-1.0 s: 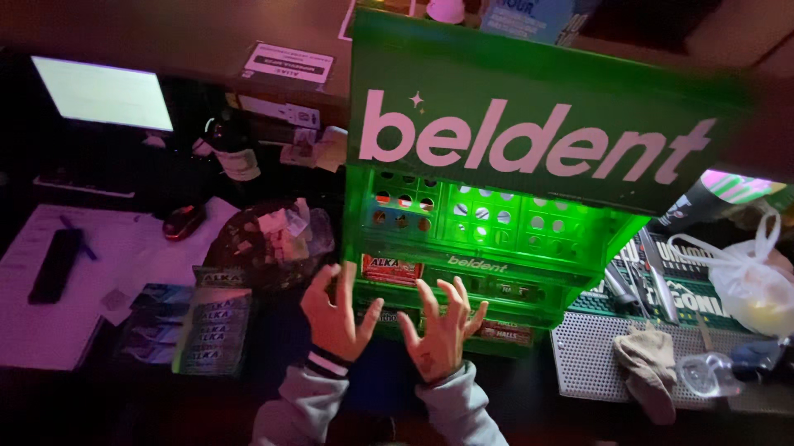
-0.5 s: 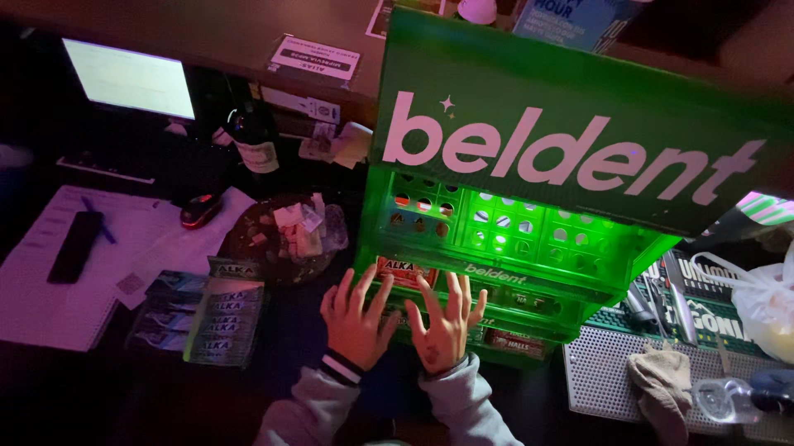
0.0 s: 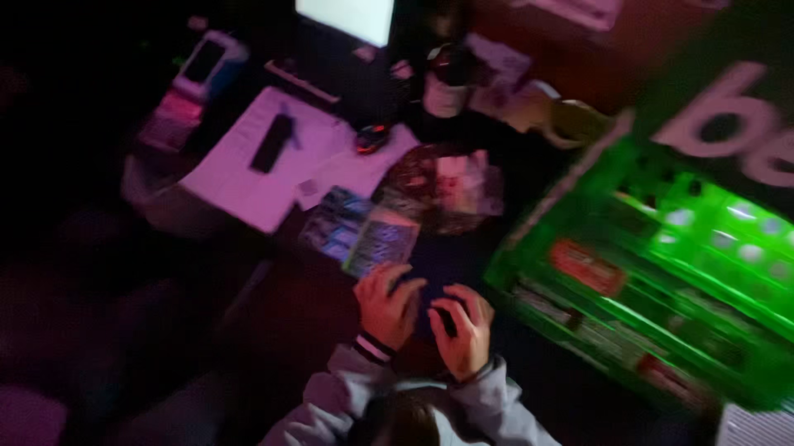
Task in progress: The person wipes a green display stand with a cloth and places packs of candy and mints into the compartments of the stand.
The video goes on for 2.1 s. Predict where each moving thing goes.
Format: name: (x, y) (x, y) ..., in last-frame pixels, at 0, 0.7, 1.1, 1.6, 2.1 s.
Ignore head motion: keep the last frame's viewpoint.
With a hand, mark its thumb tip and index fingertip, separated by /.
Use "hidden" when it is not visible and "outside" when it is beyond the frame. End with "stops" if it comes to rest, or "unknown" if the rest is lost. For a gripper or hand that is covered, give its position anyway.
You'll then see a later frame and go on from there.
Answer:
green Alka mints box: (383, 242) (391, 253) (510, 354) outside outside
left hand: (416, 292)/(423, 281) (361, 263)/(361, 253) (471, 354)/(469, 333) (627, 402)/(625, 404) (646, 426)/(656, 417)
right hand: (433, 311)/(438, 302) (388, 303)/(403, 294) (486, 416)/(506, 426) outside outside

